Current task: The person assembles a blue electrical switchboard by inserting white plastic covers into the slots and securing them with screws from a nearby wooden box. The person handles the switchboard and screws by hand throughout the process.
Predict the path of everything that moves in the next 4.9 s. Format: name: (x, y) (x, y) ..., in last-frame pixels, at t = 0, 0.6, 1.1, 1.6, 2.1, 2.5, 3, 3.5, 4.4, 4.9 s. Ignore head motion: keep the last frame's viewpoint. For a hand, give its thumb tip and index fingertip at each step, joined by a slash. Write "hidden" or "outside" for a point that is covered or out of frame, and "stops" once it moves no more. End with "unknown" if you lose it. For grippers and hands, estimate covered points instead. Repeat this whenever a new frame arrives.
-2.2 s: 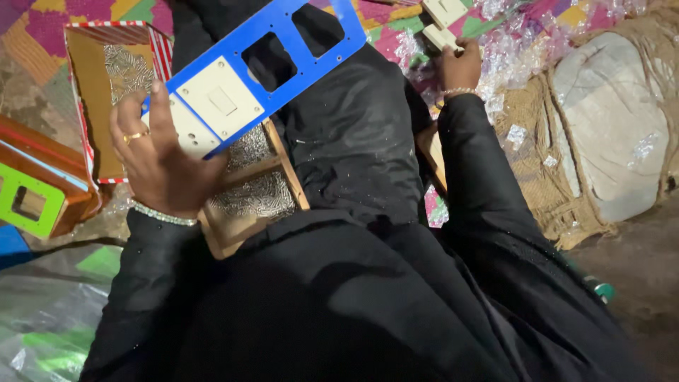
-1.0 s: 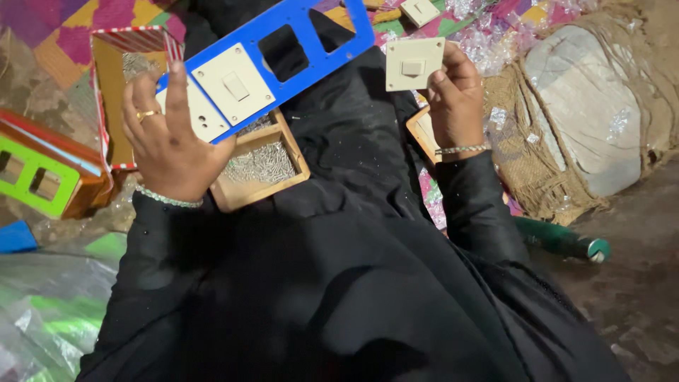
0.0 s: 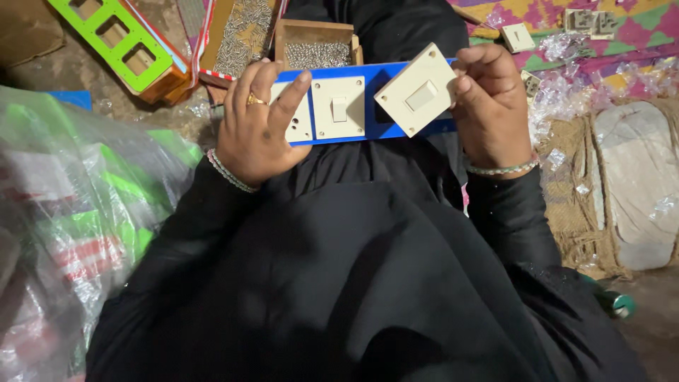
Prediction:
blue switchboard plate: (366, 102) (365, 106) (375, 112) (375, 109) (381, 103) (387, 92) (382, 92) (402, 75) stops
white square switch: (418, 91) (404, 116) (400, 119) (401, 116) (403, 117) (405, 113) (405, 110) (420, 101) stops
left hand: (308, 126)/(305, 70) (308, 132)/(305, 77) (313, 134)/(320, 81) (315, 128)/(318, 68) (333, 122)/(350, 43) (387, 136)/(411, 79) (381, 120)/(400, 60) (250, 83)/(241, 67) (258, 136)/(252, 136) (243, 114)/(241, 114)
right hand: (459, 80)/(466, 59) (432, 99)/(425, 79) (410, 109)/(409, 86) (411, 158)/(419, 79) (408, 145)/(430, 85) (406, 139)/(432, 89) (404, 143)/(428, 95) (410, 137)/(444, 94) stops

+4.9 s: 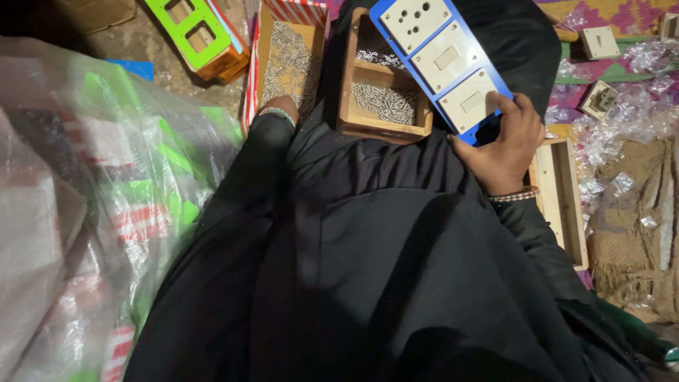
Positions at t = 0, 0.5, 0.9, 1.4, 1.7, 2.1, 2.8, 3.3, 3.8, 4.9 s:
blue switchboard plate: (454, 74) (453, 79) (464, 70) (441, 72) (442, 73) (440, 73) (443, 71) (444, 74) (442, 70) (419, 91)
white square switch: (471, 101) (471, 106) (481, 98) (461, 98) (461, 98) (460, 97) (464, 95) (462, 98) (462, 96) (438, 115)
left hand: (292, 110)/(289, 110) (299, 106)/(295, 104) (300, 60)/(299, 55) (415, 68)/(425, 61) (438, 106)/(441, 96) (435, 107)/(439, 99) (436, 116)/(441, 100) (431, 109)/(431, 102) (428, 117)/(440, 95) (409, 123)/(416, 109)
right hand: (456, 138)/(495, 100) (456, 142)/(498, 102) (460, 141)/(505, 96) (451, 131)/(486, 95) (452, 132)/(484, 95) (450, 132)/(481, 97) (450, 129)/(486, 92) (449, 130)/(495, 88) (449, 130)/(494, 87) (425, 160)/(468, 109)

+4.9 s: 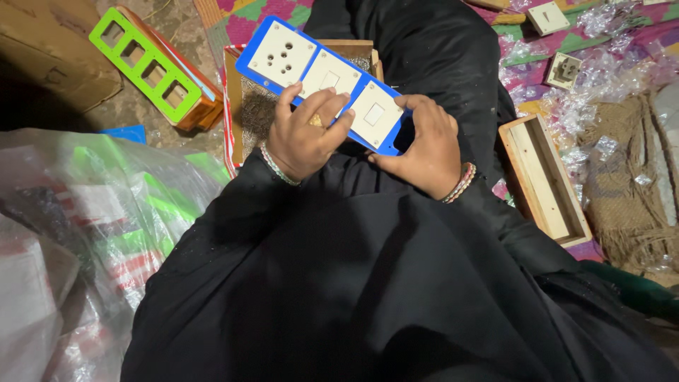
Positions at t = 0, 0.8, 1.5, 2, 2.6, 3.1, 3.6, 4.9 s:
blue switchboard plate: (348, 95) (349, 95) (355, 99) (348, 102) (349, 105) (347, 104) (345, 104) (343, 113)
white square switch: (375, 114) (374, 111) (379, 115) (375, 117) (374, 120) (372, 119) (369, 122) (366, 128)
left hand: (345, 126)/(348, 113) (343, 130)/(349, 117) (244, 89)/(241, 94) (278, 138)/(276, 137) (266, 119)/(270, 114) (202, 66)/(202, 55) (353, 95)/(359, 92) (354, 99)/(352, 100)
right hand: (375, 157)/(400, 102) (375, 160)/(397, 95) (381, 153)/(401, 109) (380, 154)/(394, 118) (380, 156)/(395, 120) (379, 156)/(392, 112) (380, 156)/(389, 109) (377, 154)/(390, 121)

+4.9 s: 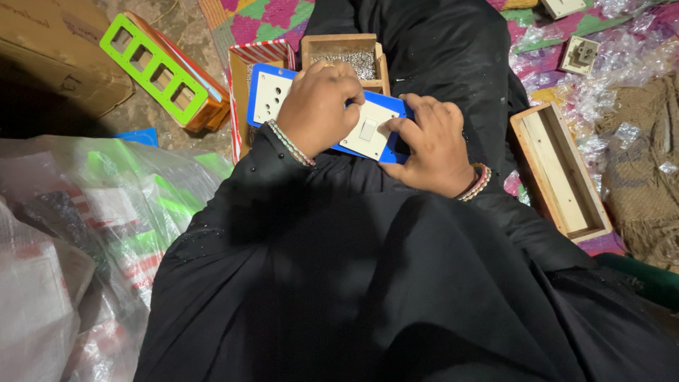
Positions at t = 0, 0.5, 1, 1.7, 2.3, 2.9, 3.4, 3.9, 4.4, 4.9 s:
blue switchboard plate: (344, 117) (342, 121) (340, 127) (374, 80) (379, 72) (384, 73) stops
white square switch: (368, 131) (366, 132) (363, 133) (397, 97) (402, 88) (407, 91) stops
left hand: (355, 103)/(353, 104) (354, 106)/(351, 104) (353, 108)/(356, 88) (235, 88)/(233, 87) (278, 127)/(279, 127) (260, 103)/(261, 105) (387, 107)/(384, 102) (403, 126)/(408, 116) (395, 138)/(408, 119) (267, 132)/(264, 132)
right hand: (381, 156)/(392, 123) (379, 156)/(389, 128) (380, 158)/(388, 132) (396, 140)/(419, 104) (399, 134)/(421, 100) (403, 133)/(426, 99) (402, 136)/(427, 100) stops

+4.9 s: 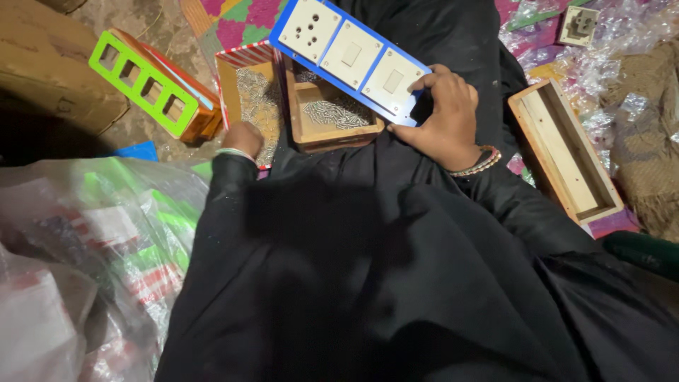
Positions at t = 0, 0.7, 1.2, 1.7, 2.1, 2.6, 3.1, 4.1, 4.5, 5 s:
blue switchboard plate: (369, 66) (368, 67) (365, 71) (362, 65) (362, 64) (364, 65) (373, 55) (360, 70) (352, 70) (392, 48)
white square switch: (394, 82) (393, 82) (389, 85) (411, 84) (408, 82) (404, 79) (399, 75) (384, 91) (380, 93) (406, 71)
left hand: (260, 133)/(257, 133) (275, 130)/(274, 132) (296, 64)/(290, 62) (414, 78)/(416, 63) (419, 94)/(416, 76) (408, 94)/(414, 72) (369, 103)/(349, 119) (386, 106)/(386, 104) (390, 102)/(384, 104) (334, 66)/(330, 65)
right hand: (395, 128)/(418, 90) (393, 129)/(418, 88) (394, 131)/(418, 110) (395, 129)/(417, 108) (393, 128)/(416, 103) (400, 125)/(419, 103) (390, 124)/(429, 91) (384, 139)/(372, 88) (393, 134)/(371, 82) (421, 93)/(409, 34)

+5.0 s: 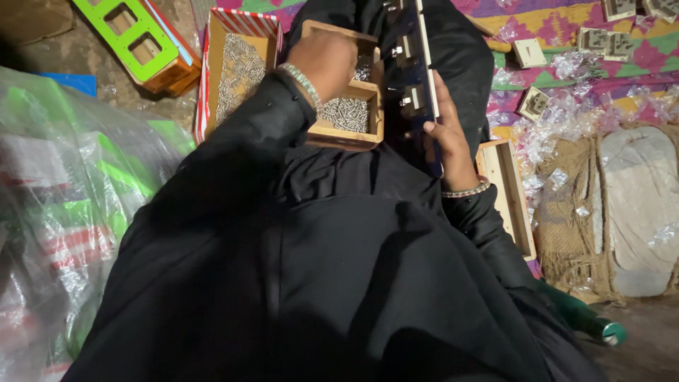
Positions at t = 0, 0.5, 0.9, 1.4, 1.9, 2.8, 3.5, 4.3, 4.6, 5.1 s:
left hand: (349, 66)/(345, 64) (352, 70)/(368, 64) (354, 61)/(352, 57) (416, 80)/(414, 75) (414, 81)/(413, 79) (415, 85)/(409, 84) (416, 86)/(409, 86) (421, 89)/(416, 87) (428, 89)/(422, 87) (424, 93)/(422, 88)
right hand: (429, 125)/(432, 69) (438, 123)/(436, 73) (437, 122)/(435, 73) (438, 121)/(433, 72) (433, 125)/(425, 76) (431, 125)/(423, 77) (429, 127)/(422, 80) (431, 132)/(429, 85) (433, 133)/(436, 86) (431, 134)/(429, 88)

